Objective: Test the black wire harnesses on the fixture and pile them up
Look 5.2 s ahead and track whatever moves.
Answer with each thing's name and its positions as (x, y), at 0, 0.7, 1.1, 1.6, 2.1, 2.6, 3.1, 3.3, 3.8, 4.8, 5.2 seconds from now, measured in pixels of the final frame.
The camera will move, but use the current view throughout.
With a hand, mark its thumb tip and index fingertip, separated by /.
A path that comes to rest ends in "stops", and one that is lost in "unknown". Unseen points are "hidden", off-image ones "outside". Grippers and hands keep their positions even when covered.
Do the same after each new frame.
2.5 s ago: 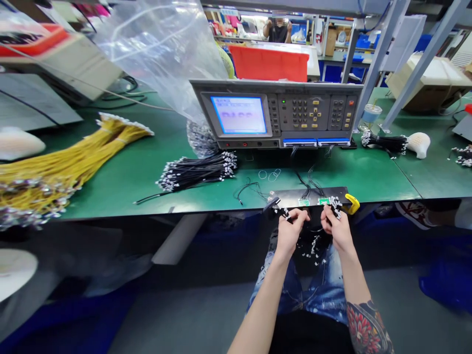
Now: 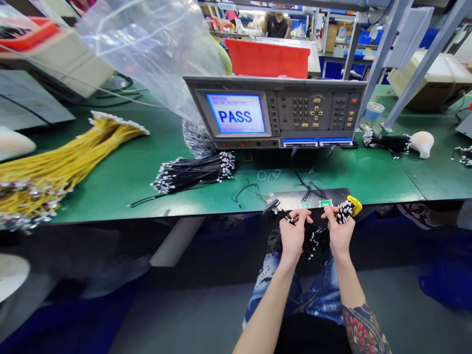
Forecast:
bundle of black wire harnesses with white connectors: (340, 215) (342, 224) (328, 235) (346, 225) (340, 216) (340, 214) (340, 214) (340, 214) (345, 223) (341, 221) (340, 217)
left hand: (308, 206)/(311, 214) (317, 231)/(313, 242) (327, 243)/(324, 252) (304, 226)/(304, 227) (310, 219)/(315, 224) (311, 210)/(313, 215) (310, 207)/(312, 214) (312, 206)/(313, 213) (315, 228)/(314, 234) (298, 224)/(299, 221) (311, 218)/(314, 225)
right hand: (326, 206)/(326, 210) (337, 210)/(333, 223) (310, 230)/(311, 229) (339, 208)/(338, 212) (325, 207)/(326, 211) (325, 206)/(325, 210) (325, 206)/(326, 210) (325, 206)/(326, 210) (338, 210)/(335, 220) (330, 208)/(328, 211) (325, 206)/(326, 211)

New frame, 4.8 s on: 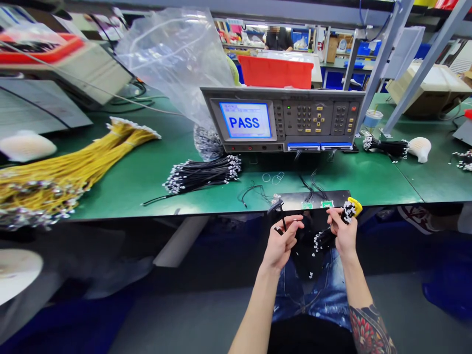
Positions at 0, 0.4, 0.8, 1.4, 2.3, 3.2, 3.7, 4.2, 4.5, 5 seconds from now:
left hand: (301, 222)/(302, 220) (313, 217)/(316, 225) (315, 210)/(315, 215) (311, 208)/(313, 215) (314, 217)/(313, 226) (301, 228)/(302, 228) (310, 221)/(313, 227) (310, 224)/(313, 230) (303, 231)/(305, 231) (311, 212)/(312, 221)
right hand: (331, 208)/(329, 211) (326, 206)/(327, 212) (326, 206)/(327, 211) (326, 206)/(327, 211) (333, 210)/(331, 221) (332, 208)/(331, 213) (327, 209)/(329, 213) stops

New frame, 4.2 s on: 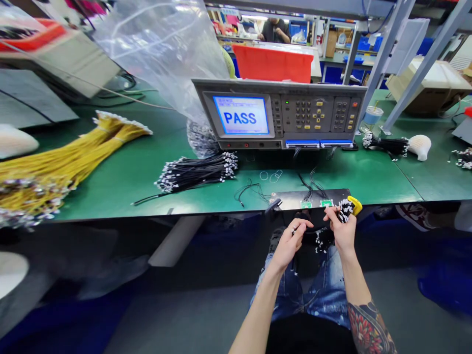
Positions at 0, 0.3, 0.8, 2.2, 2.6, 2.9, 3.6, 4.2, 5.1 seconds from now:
left hand: (309, 223)/(312, 229) (302, 231)/(304, 230) (310, 211)/(311, 220) (310, 208)/(312, 218) (311, 208)/(312, 219) (317, 223)/(313, 214) (321, 224)/(320, 234) (298, 219)/(301, 224) (311, 210)/(313, 216)
right hand: (326, 207)/(328, 212) (326, 206)/(326, 211) (326, 206)/(325, 210) (326, 206)/(326, 210) (325, 206)/(323, 214) (338, 211)/(332, 221) (322, 218)/(319, 216) (333, 207)/(328, 211) (325, 205)/(323, 209)

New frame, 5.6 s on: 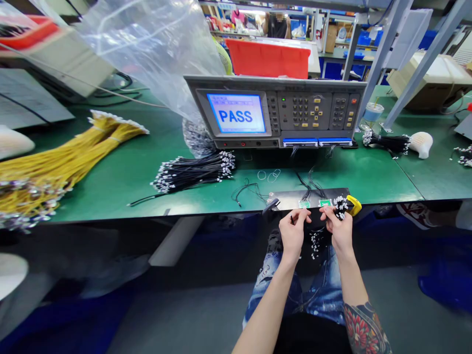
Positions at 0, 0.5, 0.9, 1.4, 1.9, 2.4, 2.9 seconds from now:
left hand: (307, 209)/(311, 214) (309, 211)/(308, 220) (319, 229)/(314, 210) (315, 231)/(318, 225) (291, 228)/(291, 226) (310, 229)/(314, 236) (313, 219)/(314, 221)
right hand: (323, 205)/(321, 210) (325, 206)/(320, 217) (322, 217)/(324, 223) (328, 210)/(328, 213) (326, 206)/(328, 210) stops

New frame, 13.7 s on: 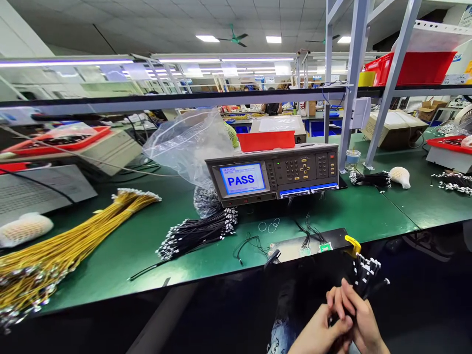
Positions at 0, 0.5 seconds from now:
left hand: (349, 321)/(351, 308) (317, 274)/(333, 276)
right hand: (345, 280)/(352, 315) (346, 270)/(348, 300)

